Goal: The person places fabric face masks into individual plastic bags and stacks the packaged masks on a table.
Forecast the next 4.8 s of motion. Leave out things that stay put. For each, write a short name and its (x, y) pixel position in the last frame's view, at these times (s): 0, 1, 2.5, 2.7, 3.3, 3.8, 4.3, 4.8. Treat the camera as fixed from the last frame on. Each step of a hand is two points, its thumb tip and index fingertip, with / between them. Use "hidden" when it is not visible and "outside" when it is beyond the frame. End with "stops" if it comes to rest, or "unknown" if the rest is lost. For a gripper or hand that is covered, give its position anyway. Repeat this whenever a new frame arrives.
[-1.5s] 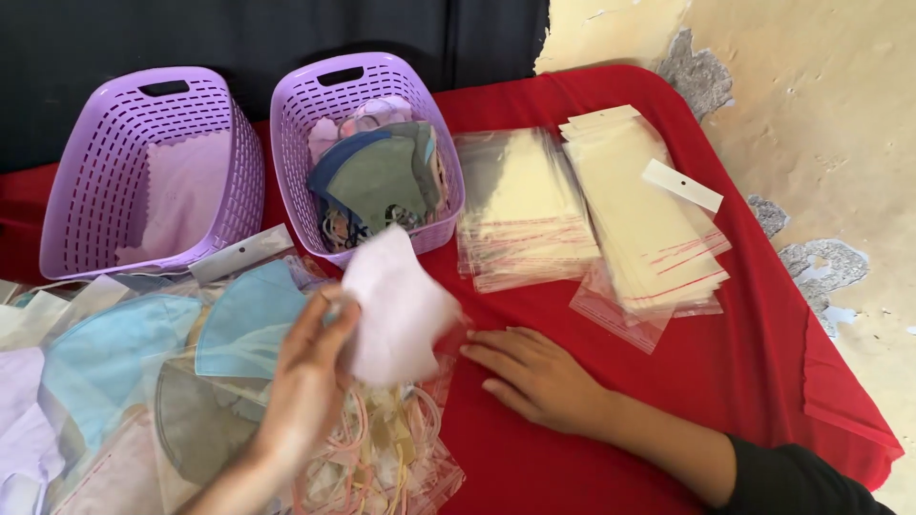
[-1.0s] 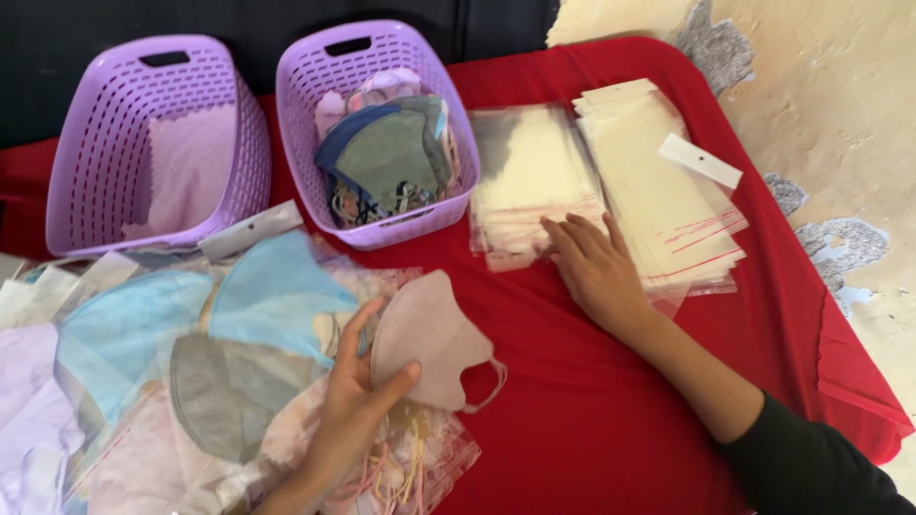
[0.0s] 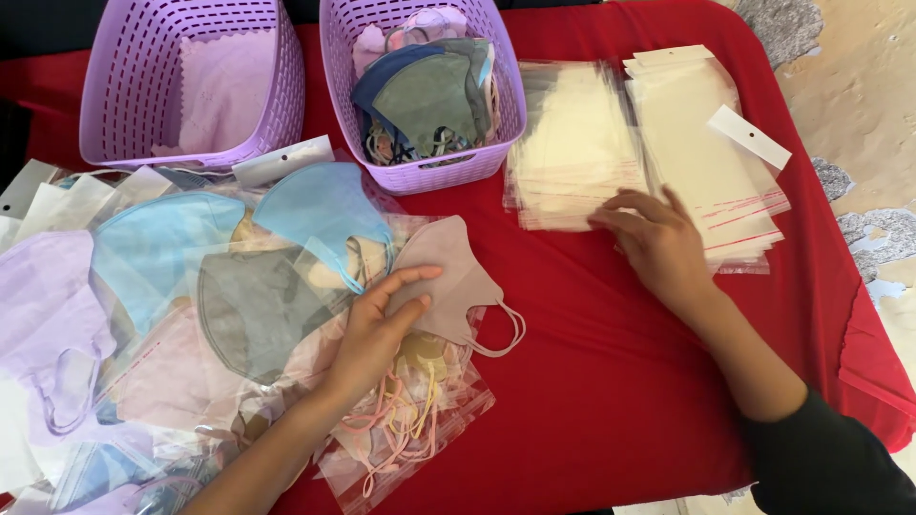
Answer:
pale pink fabric face mask: (445, 278) (465, 282) (609, 212) (583, 223) (512, 298) (511, 291) (584, 208) (534, 295)
clear plastic bag: (572, 160) (506, 295) (422, 250) (409, 246) (520, 392) (510, 368) (494, 338) (495, 353)
left hand: (428, 296)/(441, 265) (458, 318)/(462, 301) (415, 286)/(390, 251) (414, 290)/(387, 254) (492, 393)/(509, 377) (458, 328)/(475, 299) (476, 339)/(473, 297) (477, 341)/(477, 297)
right hand: (612, 225)/(597, 218) (538, 294)/(580, 206) (637, 240)/(641, 226) (618, 250)/(621, 236) (562, 296)/(532, 312) (535, 321)/(529, 316) (615, 238)/(651, 177) (572, 294)/(552, 244)

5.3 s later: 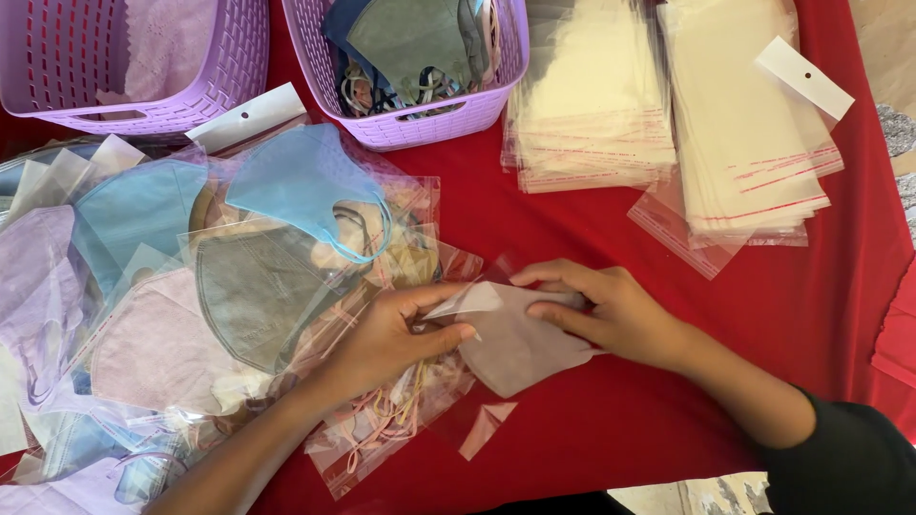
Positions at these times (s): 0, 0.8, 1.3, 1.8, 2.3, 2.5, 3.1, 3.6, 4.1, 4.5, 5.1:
pale pink fabric face mask: (518, 336) (509, 296) (498, 280) (498, 303) (495, 317) (490, 301) (477, 308) (446, 272) (251, 236) (329, 226) (329, 226)
clear plastic bag: (484, 351) (487, 292) (489, 276) (503, 292) (505, 313) (494, 290) (501, 295) (477, 268) (279, 244) (336, 228) (336, 228)
left hand: (474, 335)/(484, 288) (457, 314)/(447, 250) (441, 294)/(432, 249) (452, 305)/(442, 238) (463, 318)/(453, 249) (457, 314)/(428, 229) (462, 320)/(463, 262) (415, 271)/(425, 248) (218, 208)/(179, 147) (237, 96)/(238, 47) (419, 46)/(400, 5)
right hand: (536, 312)/(514, 277) (539, 291)/(559, 256) (549, 273)/(547, 256) (540, 305)/(527, 285) (517, 308)/(506, 274) (527, 304)/(522, 268) (522, 310)/(514, 289) (541, 296)/(532, 270) (545, 266)/(533, 230) stops

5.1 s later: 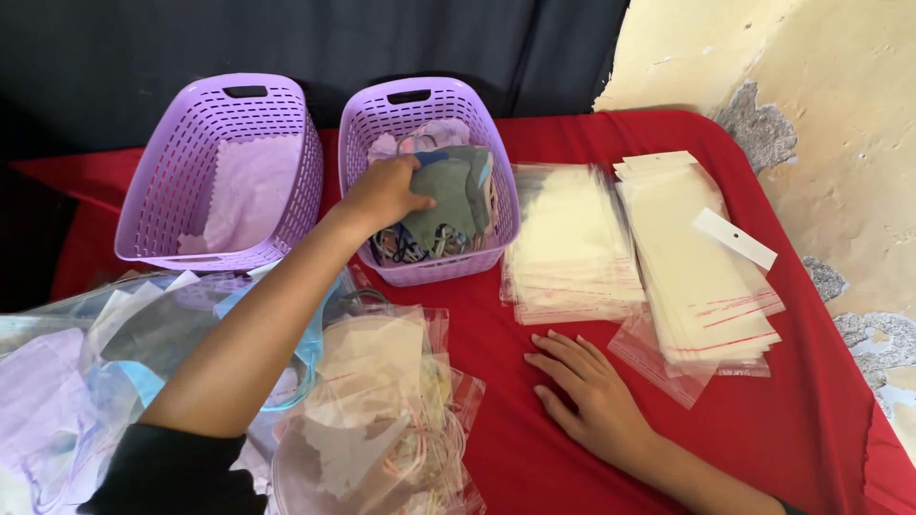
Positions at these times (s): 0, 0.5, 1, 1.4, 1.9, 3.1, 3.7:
gray-green fabric face mask: (441, 196) (435, 190) (474, 432) (493, 382) (497, 355) (587, 326) (525, 372)
clear plastic bag: (571, 246) (571, 246) (567, 243) (553, 307) (524, 344) (443, 318) (456, 316)
left hand: (437, 204)/(423, 175) (414, 188)/(419, 143) (460, 374)/(484, 375) (442, 304)/(502, 349) (489, 344)/(486, 334) (434, 323)/(432, 332) (455, 340)/(464, 305)
right hand: (540, 390)/(527, 357) (596, 323)/(592, 303) (598, 305)/(585, 299) (572, 344)/(565, 341) (569, 339)/(604, 281) (616, 352)/(627, 341) (552, 398)/(536, 386)

